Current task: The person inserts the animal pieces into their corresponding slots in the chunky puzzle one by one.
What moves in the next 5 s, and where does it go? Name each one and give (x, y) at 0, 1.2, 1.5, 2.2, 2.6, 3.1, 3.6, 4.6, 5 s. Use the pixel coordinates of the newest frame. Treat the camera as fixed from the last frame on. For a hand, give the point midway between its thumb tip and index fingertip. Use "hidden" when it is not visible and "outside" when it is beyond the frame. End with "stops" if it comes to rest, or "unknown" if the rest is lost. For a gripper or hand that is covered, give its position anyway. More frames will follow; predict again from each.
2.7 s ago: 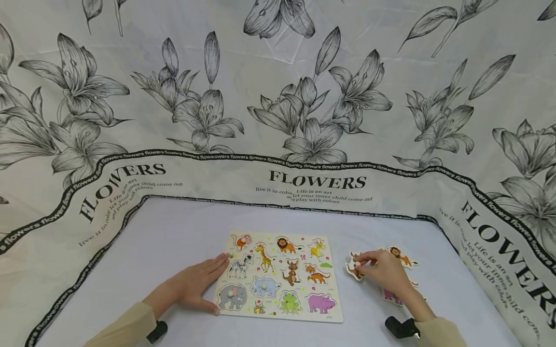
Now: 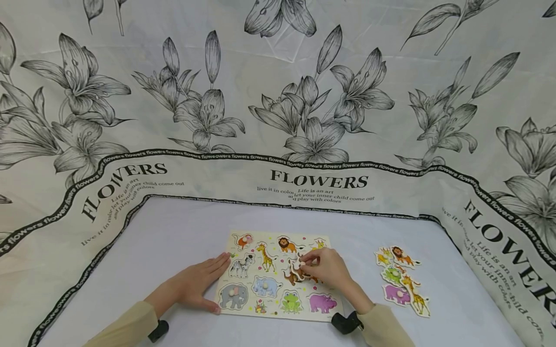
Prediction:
right hand: (310, 264) (301, 268) (301, 269) (301, 269) (307, 267) (318, 266) (334, 264) (371, 271) (386, 273)

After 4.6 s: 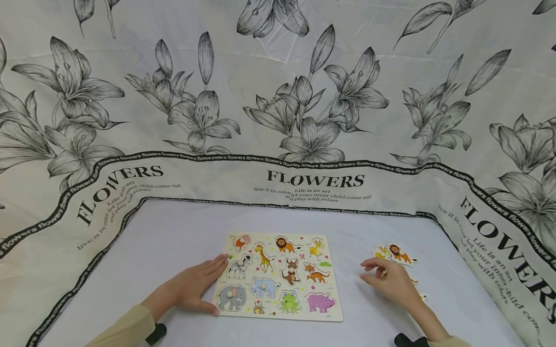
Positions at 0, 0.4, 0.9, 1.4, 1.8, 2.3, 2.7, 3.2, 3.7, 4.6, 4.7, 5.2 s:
giraffe puzzle piece: (414, 295) (414, 295) (414, 295) (414, 295) (414, 295) (413, 294) (412, 294) (411, 293) (405, 288) (371, 272) (367, 271) (350, 265)
right hand: (368, 269) (384, 271) (402, 276) (413, 280) (417, 285) (418, 287) (417, 287) (418, 286) (412, 280) (378, 268) (375, 267) (358, 261)

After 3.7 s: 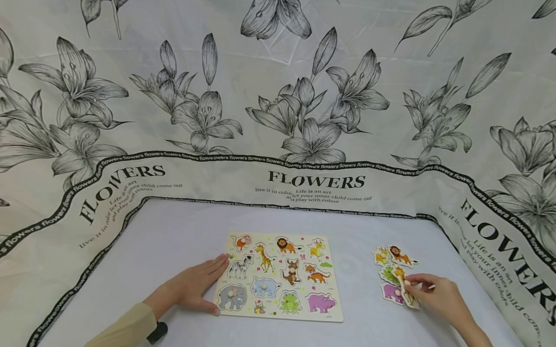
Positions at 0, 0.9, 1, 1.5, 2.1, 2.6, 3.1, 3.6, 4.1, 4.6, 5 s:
giraffe puzzle piece: (406, 288) (372, 273) (368, 272) (351, 265) (331, 259) (316, 254) (304, 254) (294, 253) (282, 253) (273, 254) (266, 256)
right hand: (413, 281) (379, 269) (376, 268) (359, 261) (340, 255) (324, 252) (312, 250) (302, 249) (292, 249) (282, 250) (276, 252)

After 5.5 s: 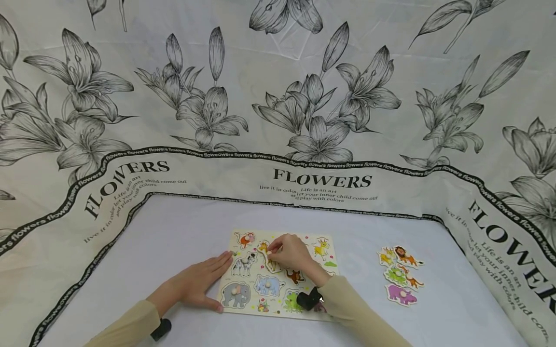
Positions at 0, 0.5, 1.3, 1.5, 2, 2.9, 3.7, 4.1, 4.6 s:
right hand: (276, 253) (276, 253) (276, 252) (276, 252) (276, 253) (290, 247) (313, 246) (332, 250) (343, 252)

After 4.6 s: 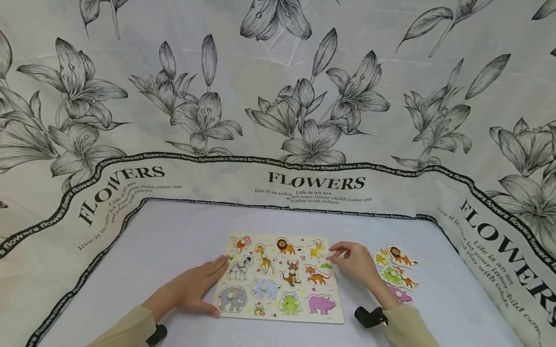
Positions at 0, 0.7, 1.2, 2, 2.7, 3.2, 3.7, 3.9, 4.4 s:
green frog puzzle piece: (392, 276) (392, 276) (392, 276) (392, 276) (389, 275) (388, 275) (383, 274) (380, 272) (365, 271)
right hand: (338, 253) (358, 256) (374, 260) (394, 270) (399, 272) (399, 273) (394, 270) (391, 270) (374, 268)

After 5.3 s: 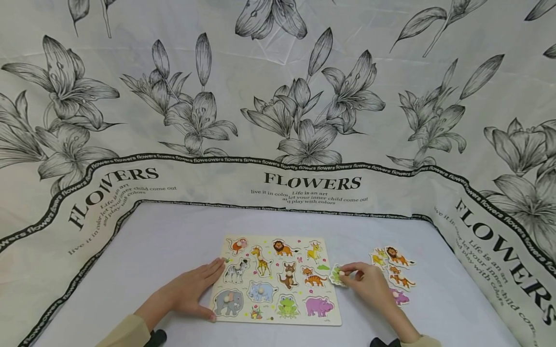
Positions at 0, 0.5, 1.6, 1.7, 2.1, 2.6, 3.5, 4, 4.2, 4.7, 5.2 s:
green frog puzzle piece: (340, 277) (327, 281) (301, 292) (299, 293) (291, 298) (287, 303) stops
right hand: (348, 272) (335, 277) (310, 287) (307, 288) (300, 294) (296, 299) (296, 302) (294, 305) (295, 305) (297, 302) (313, 291)

